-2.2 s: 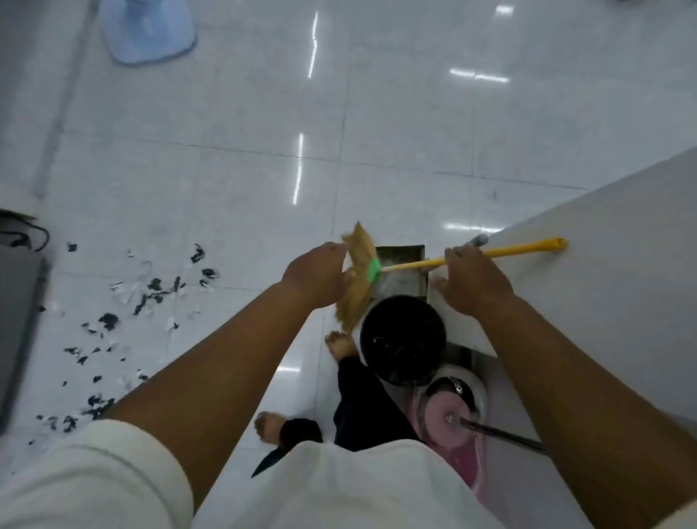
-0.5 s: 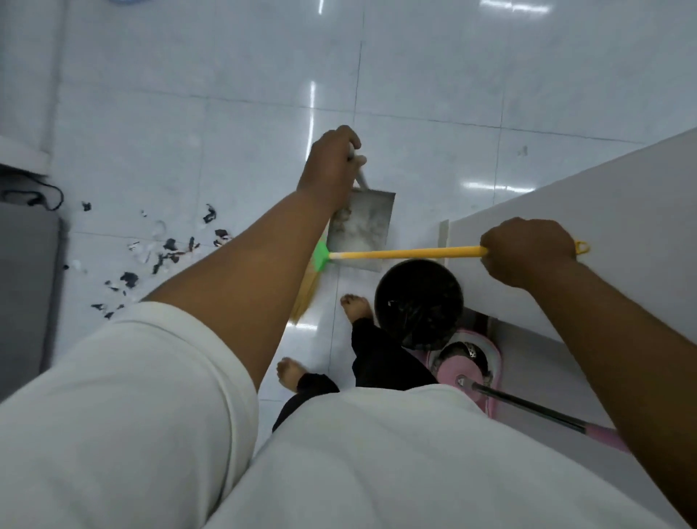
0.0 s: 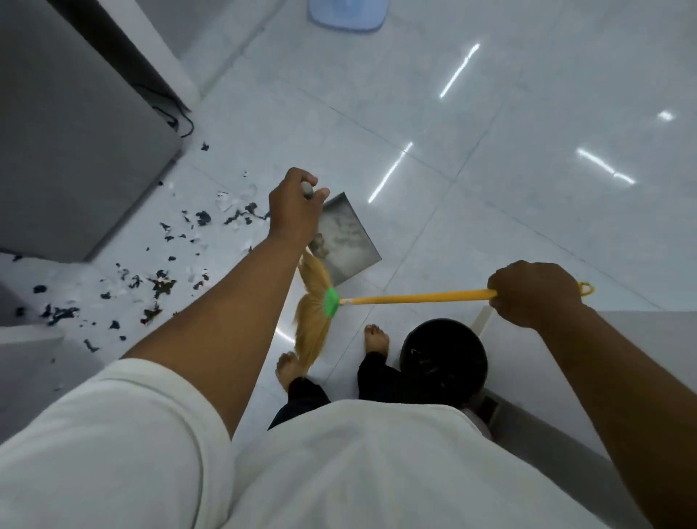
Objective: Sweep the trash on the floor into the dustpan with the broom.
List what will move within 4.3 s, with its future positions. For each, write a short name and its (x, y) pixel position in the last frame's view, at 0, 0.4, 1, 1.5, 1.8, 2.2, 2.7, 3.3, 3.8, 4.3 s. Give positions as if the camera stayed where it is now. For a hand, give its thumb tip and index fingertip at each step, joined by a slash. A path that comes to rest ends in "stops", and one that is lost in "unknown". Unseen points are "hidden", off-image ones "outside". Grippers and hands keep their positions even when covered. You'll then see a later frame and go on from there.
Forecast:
straw broom with yellow handle: (376, 300) (326, 324) (302, 307) (272, 259) (269, 247) (227, 290) (180, 325) (161, 355) (196, 291) (290, 167)
long-handled metal dustpan: (342, 240) (237, 283) (148, 333) (125, 368) (130, 374) (111, 383) (79, 410) (70, 434) (83, 393) (154, 266)
left hand: (319, 192)/(314, 185) (182, 232)/(178, 217) (76, 306)/(61, 305) (62, 337)/(49, 332) (60, 353)/(50, 350) (46, 374)/(34, 379) (17, 385)/(3, 392) (7, 404)/outside (19, 360)/(8, 370) (88, 262)/(84, 268)
right hand: (497, 294)/(505, 297) (444, 279)/(441, 272) (394, 257)/(393, 252) (361, 239)/(362, 243) (335, 233)/(330, 234) (268, 271)/(263, 272) (249, 287)/(254, 285) (226, 327)/(220, 327) (267, 255)/(276, 258) (341, 140)/(340, 139)

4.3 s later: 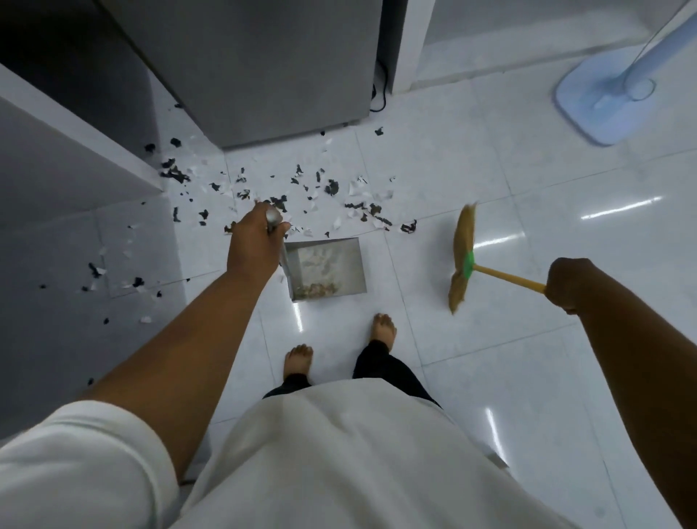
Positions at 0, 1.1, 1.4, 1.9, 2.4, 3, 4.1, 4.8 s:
straw broom with yellow handle: (488, 272) (362, 206) (419, 175) (427, 155) (368, 152) (480, 87) (338, 78) (426, 18)
long-handled metal dustpan: (325, 269) (283, 236) (291, 212) (319, 180) (332, 180) (384, 128) (322, 93) (355, 48)
left hand: (282, 225)/(276, 228) (241, 194)/(232, 196) (252, 169)/(246, 171) (272, 157)/(266, 157) (284, 153)/(278, 154) (334, 89)/(329, 91) (277, 75)/(272, 79) (314, 23)/(309, 27)
right hand: (557, 294)/(559, 296) (447, 201)/(444, 204) (507, 169)/(506, 172) (475, 148)/(468, 152) (434, 145)/(427, 142) (566, 78)/(564, 80) (383, 56)/(373, 63) outside

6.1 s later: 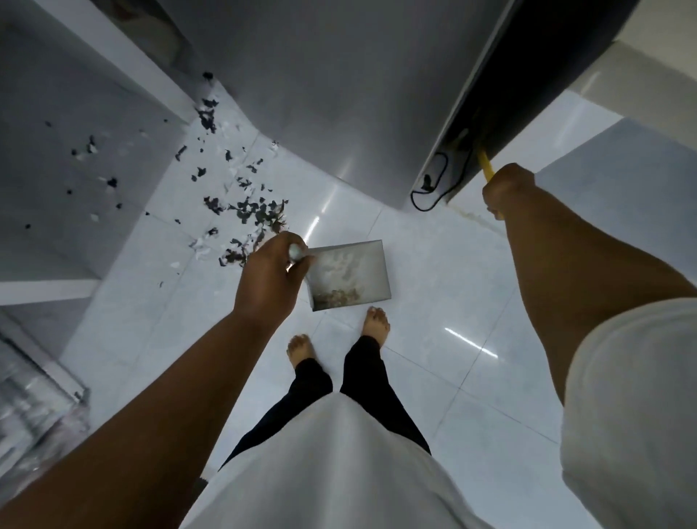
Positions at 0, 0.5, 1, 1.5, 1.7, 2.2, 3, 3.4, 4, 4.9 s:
straw broom with yellow handle: (484, 161) (469, 148) (448, 191) (423, 228) (453, 211) (421, 239) (429, 263) (454, 251) (389, 298) (287, 282)
long-handled metal dustpan: (347, 275) (310, 298) (304, 290) (304, 304) (298, 309) (293, 310) (289, 317) (285, 316) (267, 321) (191, 353)
left hand: (307, 257)/(302, 254) (278, 266)/(269, 265) (270, 264)/(263, 262) (264, 272)/(257, 271) (264, 272)/(256, 272) (254, 278)/(247, 277) (252, 281)/(245, 281) (251, 279)/(243, 279) (238, 285)/(228, 287) (154, 328)/(144, 332)
right hand: (491, 193)/(497, 192) (530, 207)/(531, 212) (543, 245)/(544, 248) (485, 268)/(487, 273) (568, 283)/(550, 278) (488, 295)/(482, 290) (517, 321)/(504, 311) (546, 310)/(540, 303) (466, 343)/(464, 332) (342, 304)/(343, 303)

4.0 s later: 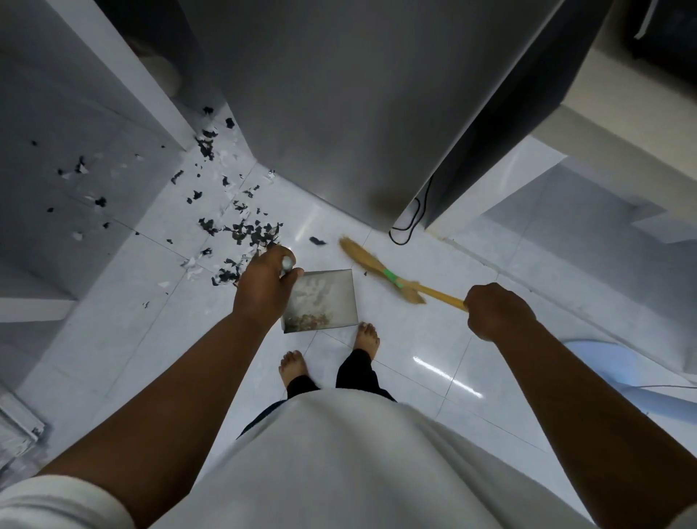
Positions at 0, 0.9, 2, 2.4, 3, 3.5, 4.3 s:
straw broom with yellow handle: (412, 286) (323, 276) (271, 205) (275, 194) (259, 216) (244, 240) (271, 243)
long-handled metal dustpan: (320, 300) (246, 333) (181, 322) (183, 308) (165, 333) (164, 323) (171, 315)
black and white paper scraps: (246, 238) (246, 238) (246, 238) (246, 238) (246, 238) (223, 259) (174, 284)
left hand: (296, 269)/(289, 270) (213, 310)/(204, 313) (124, 340)/(116, 343) (124, 342)/(118, 343) (104, 363)/(100, 366) (114, 339)/(108, 341) (125, 334)/(121, 333)
right hand: (479, 315)/(474, 309) (374, 290)/(373, 292) (323, 188)/(325, 188) (314, 186)/(319, 183) (295, 215)/(300, 221) (288, 240)/(296, 246) (318, 240)/(324, 246)

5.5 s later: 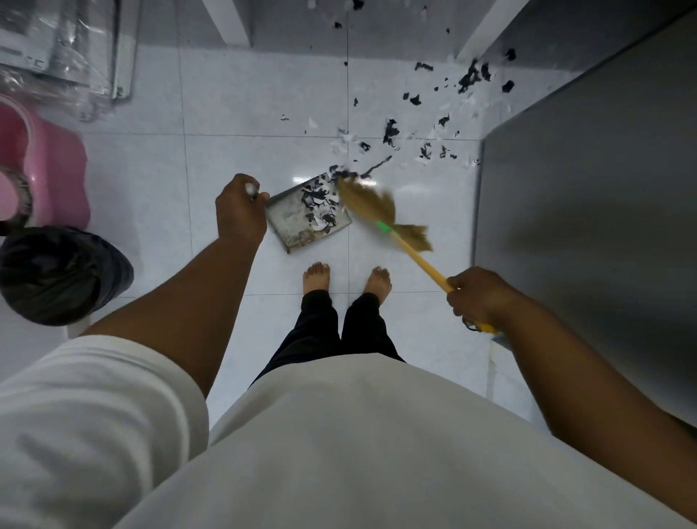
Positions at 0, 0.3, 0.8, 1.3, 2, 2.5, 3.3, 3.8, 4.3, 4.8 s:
straw broom with yellow handle: (403, 244) (412, 244) (399, 214) (399, 206) (360, 211) (366, 247) (330, 206) (341, 208) (321, 257) (314, 209)
long-handled metal dustpan: (307, 213) (302, 215) (290, 212) (279, 215) (258, 217) (248, 227) (230, 235) (221, 235) (218, 249) (209, 256)
black and white paper scraps: (323, 201) (302, 209) (269, 209) stops
left hand: (257, 198)/(256, 192) (248, 197)/(247, 191) (237, 198)/(234, 193) (220, 206)/(219, 201) (202, 211)/(198, 207) (187, 224)/(185, 221) (165, 240)/(162, 238) (155, 242)/(151, 238) (153, 259)/(152, 254) (136, 274)/(132, 273)
right hand: (456, 299)/(450, 298) (507, 318)/(488, 298) (446, 259)/(443, 268) (494, 261)/(479, 240) (468, 262)/(449, 242) (427, 289)/(422, 292) (384, 249)/(386, 255) (446, 253)/(428, 231) (403, 285)/(393, 273) (388, 246)/(382, 238)

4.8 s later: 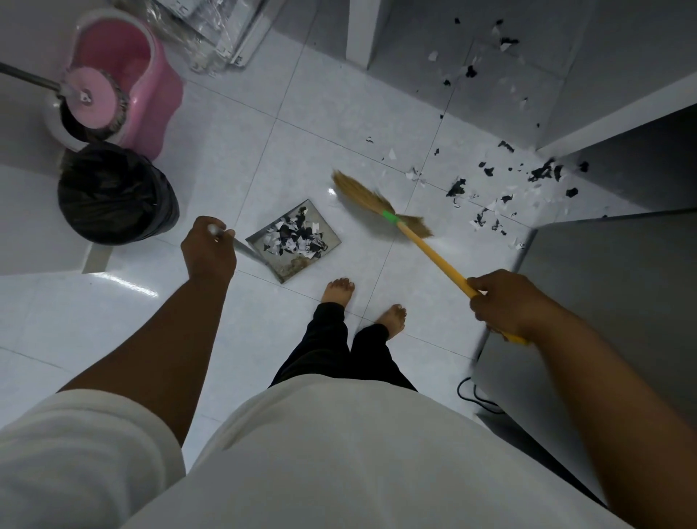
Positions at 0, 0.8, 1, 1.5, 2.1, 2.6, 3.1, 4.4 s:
straw broom with yellow handle: (415, 239) (420, 259) (396, 287) (395, 252) (364, 281) (353, 274) (342, 268) (304, 293)
long-handled metal dustpan: (293, 240) (283, 246) (278, 255) (271, 261) (259, 268) (244, 280) (236, 283) (234, 290)
left hand: (226, 231)/(222, 228) (214, 244)/(209, 240) (213, 253)/(209, 249) (197, 265)/(193, 261) (187, 279)/(182, 275) (172, 293)/(167, 288) (163, 306)/(160, 301) (174, 323)/(168, 321)
right hand: (475, 299)/(465, 289) (486, 318)/(477, 305) (457, 339)/(450, 336) (473, 311)/(458, 293) (460, 334)/(443, 311) (399, 316)/(405, 322) (433, 310)/(417, 286) (372, 319)/(375, 315)

